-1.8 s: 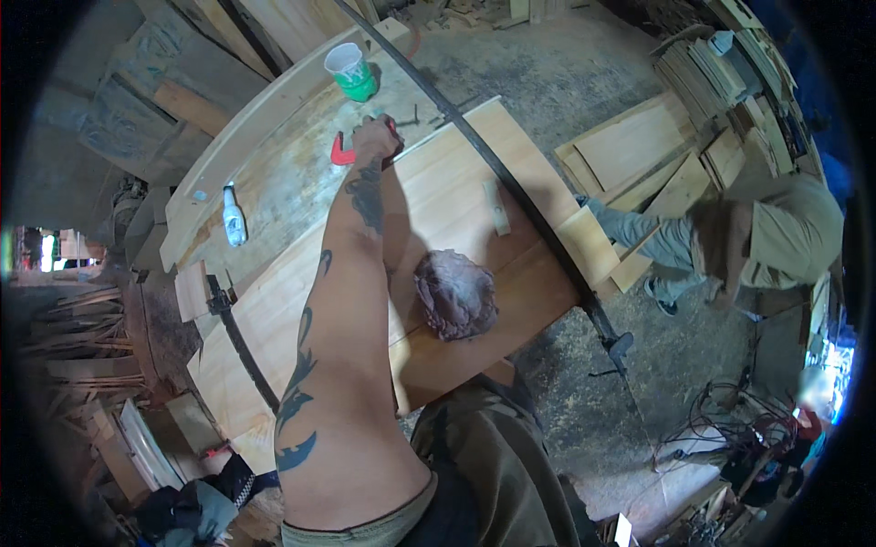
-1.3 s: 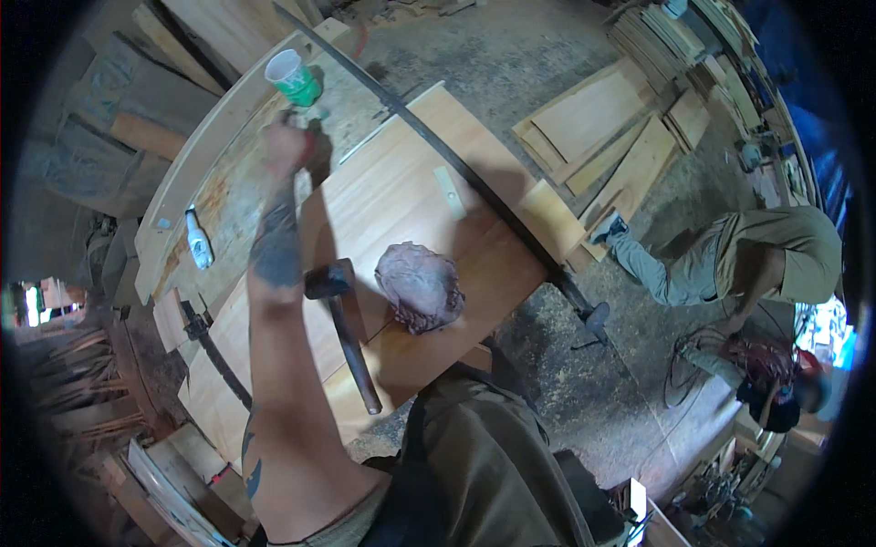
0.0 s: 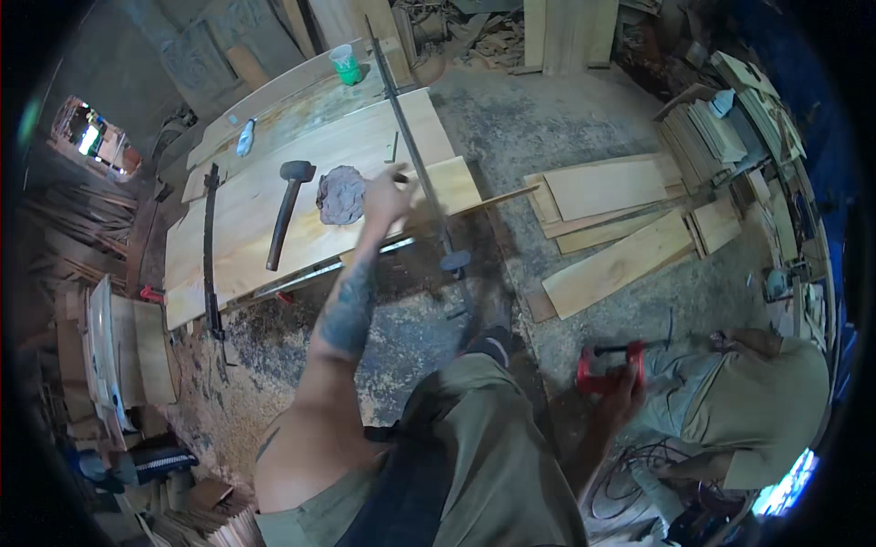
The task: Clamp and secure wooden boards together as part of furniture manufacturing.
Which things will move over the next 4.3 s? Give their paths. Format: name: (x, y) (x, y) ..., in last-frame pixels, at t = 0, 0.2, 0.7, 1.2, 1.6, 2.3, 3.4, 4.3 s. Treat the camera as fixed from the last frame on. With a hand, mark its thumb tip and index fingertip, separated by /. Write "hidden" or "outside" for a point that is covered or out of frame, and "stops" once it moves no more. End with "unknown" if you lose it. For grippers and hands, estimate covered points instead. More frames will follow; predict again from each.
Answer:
red C-clamp: (606, 377) (634, 377) (664, 273) (610, 141) (573, 88) (552, 82) (471, 151) (472, 140)
small pale wooden block: (391, 146) (391, 146) (385, 152) (445, 150) (443, 153) (442, 162) stops
left hand: (422, 189)/(410, 172) (397, 160)/(381, 157) (385, 163)/(374, 164) (455, 168)/(446, 172) (453, 172)/(438, 171) (454, 172)/(439, 177) (476, 172)/(474, 170) (462, 167)/(459, 168)
right hand: (628, 366)/(625, 357) (660, 361)/(658, 355) (681, 258)/(676, 259) (615, 132)/(616, 142) (567, 81)/(566, 84) (545, 80)/(547, 84) (453, 138)/(457, 142) (491, 81)/(483, 87)

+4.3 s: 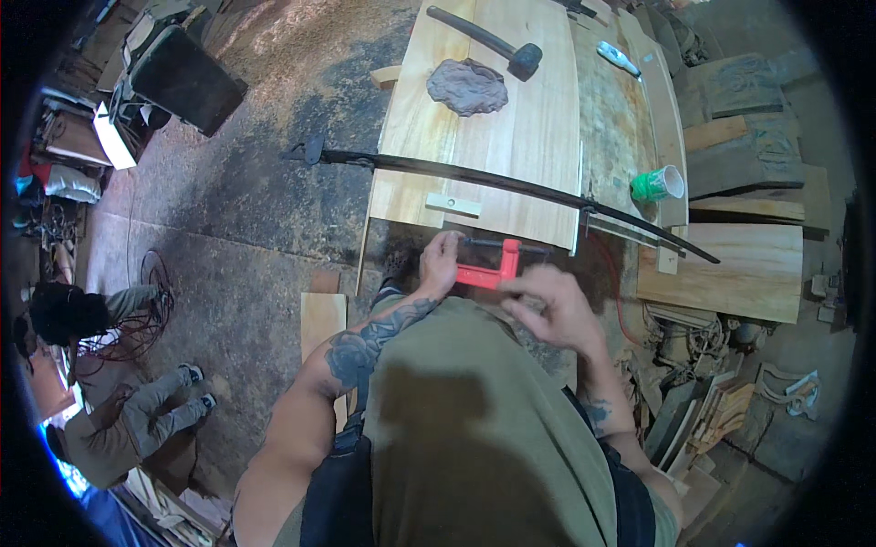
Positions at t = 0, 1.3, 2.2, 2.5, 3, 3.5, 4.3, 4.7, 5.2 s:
red C-clamp: (487, 275) (490, 283) (470, 271) (476, 282) (477, 285) (469, 280) (459, 278) (464, 286) (469, 284)
left hand: (451, 236)/(458, 238) (448, 230)/(451, 228) (425, 230)/(427, 226) (427, 236)/(430, 230) (428, 241)/(429, 235) (421, 239)/(425, 235) (411, 237)/(414, 234) (415, 238)/(421, 237) (422, 236)/(426, 235)
right hand: (511, 308)/(508, 290) (566, 272)/(552, 268) (527, 316)/(520, 311) (572, 245)/(537, 264) (527, 294)/(519, 296) (529, 306)/(523, 304) (552, 272)/(523, 294) (526, 290)/(524, 272) (556, 258)/(534, 250)

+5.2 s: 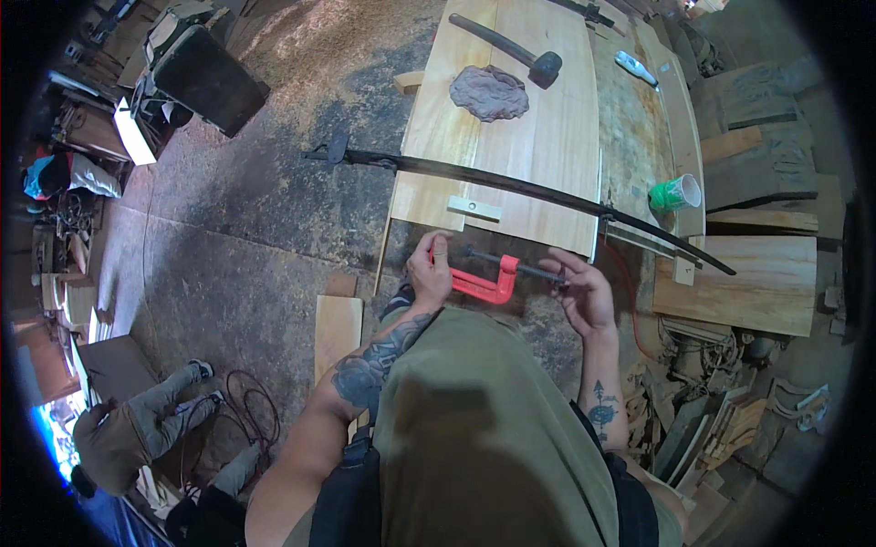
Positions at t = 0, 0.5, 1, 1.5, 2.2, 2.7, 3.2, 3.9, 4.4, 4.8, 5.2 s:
red C-clamp: (487, 287) (489, 282) (488, 293) (493, 288) (484, 285) (488, 299) (477, 289) (494, 274) (493, 257) (493, 239) (491, 240)
left hand: (441, 239)/(445, 238) (442, 236)/(446, 235) (449, 240)/(458, 232) (448, 239)/(454, 237) (439, 239)/(445, 238) (456, 245)/(462, 246) (447, 243)/(454, 245) (461, 242)/(474, 242) (473, 243)/(480, 235) (473, 236)/(481, 231) (472, 232)/(482, 223)
right hand: (574, 261)/(552, 253) (540, 299)/(526, 299) (547, 314)/(542, 299) (592, 269)/(558, 286) (563, 293)/(561, 277) (568, 260)/(554, 261) (543, 321)/(542, 302) (535, 240)/(527, 242) (512, 214)/(509, 206) (505, 195)/(503, 189) (509, 206)/(508, 198)

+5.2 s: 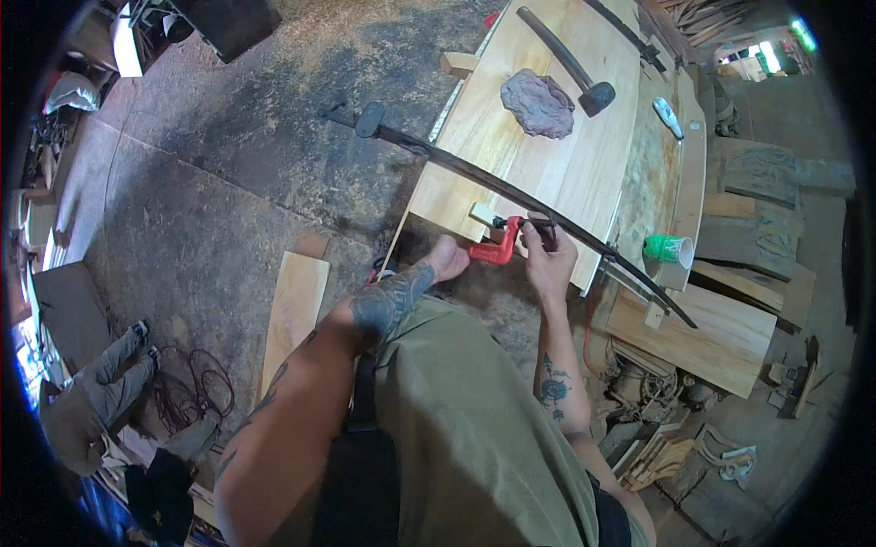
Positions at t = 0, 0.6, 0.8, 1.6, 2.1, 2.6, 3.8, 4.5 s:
right hand: (529, 228)/(530, 219) (503, 236)/(501, 211) (504, 242)/(497, 219) (500, 242)/(495, 220) (500, 238)/(495, 219) (497, 237)/(494, 219) (542, 263)/(516, 227) (509, 265)/(496, 238)

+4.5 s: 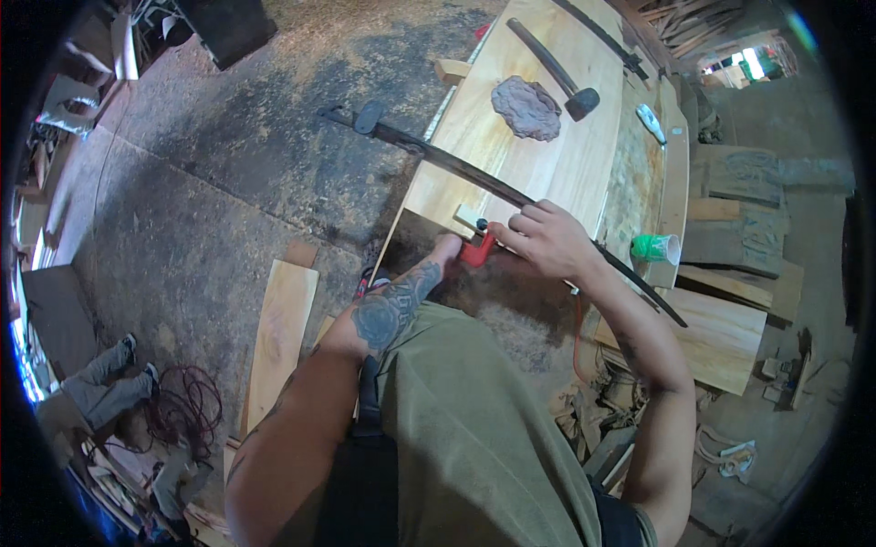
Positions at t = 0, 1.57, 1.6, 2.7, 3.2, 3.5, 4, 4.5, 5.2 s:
right hand: (507, 258)/(496, 230) (530, 231)/(508, 208) (530, 226)/(507, 204) (529, 205)/(533, 237) (535, 214)/(535, 191) (539, 250)/(524, 228) (533, 238)/(548, 213) (513, 261)/(514, 249) (532, 254)/(531, 248)

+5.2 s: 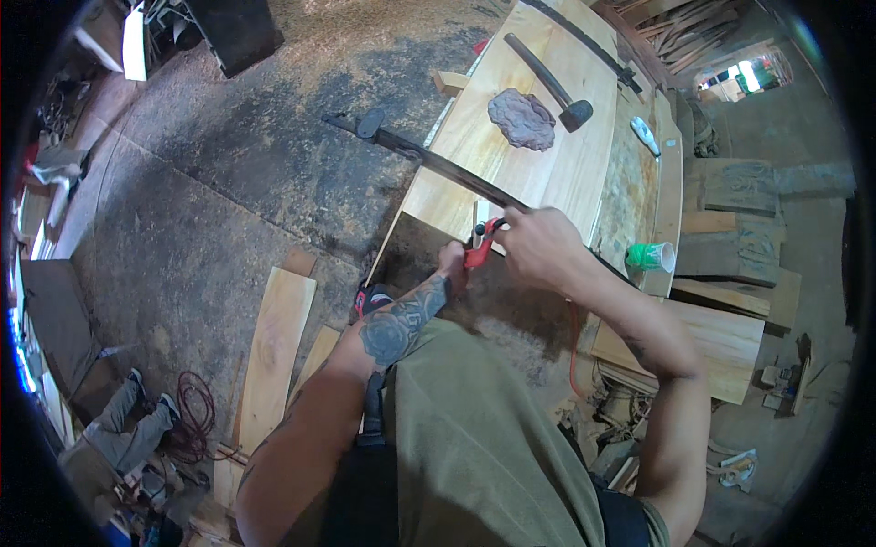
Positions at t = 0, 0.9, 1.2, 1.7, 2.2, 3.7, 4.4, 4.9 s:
small pale wooden block: (482, 217) (482, 217) (482, 217) (482, 217) (482, 217) (482, 217) (478, 219) (465, 225)
left hand: (459, 247)/(468, 250) (454, 240)/(459, 234) stops
right hand: (521, 253)/(520, 249) (515, 222)/(522, 254) (511, 246)/(530, 221) (539, 216)/(536, 196) (538, 232)/(544, 239) (521, 233)/(535, 228) (481, 257)/(489, 233) (491, 245)/(485, 227)

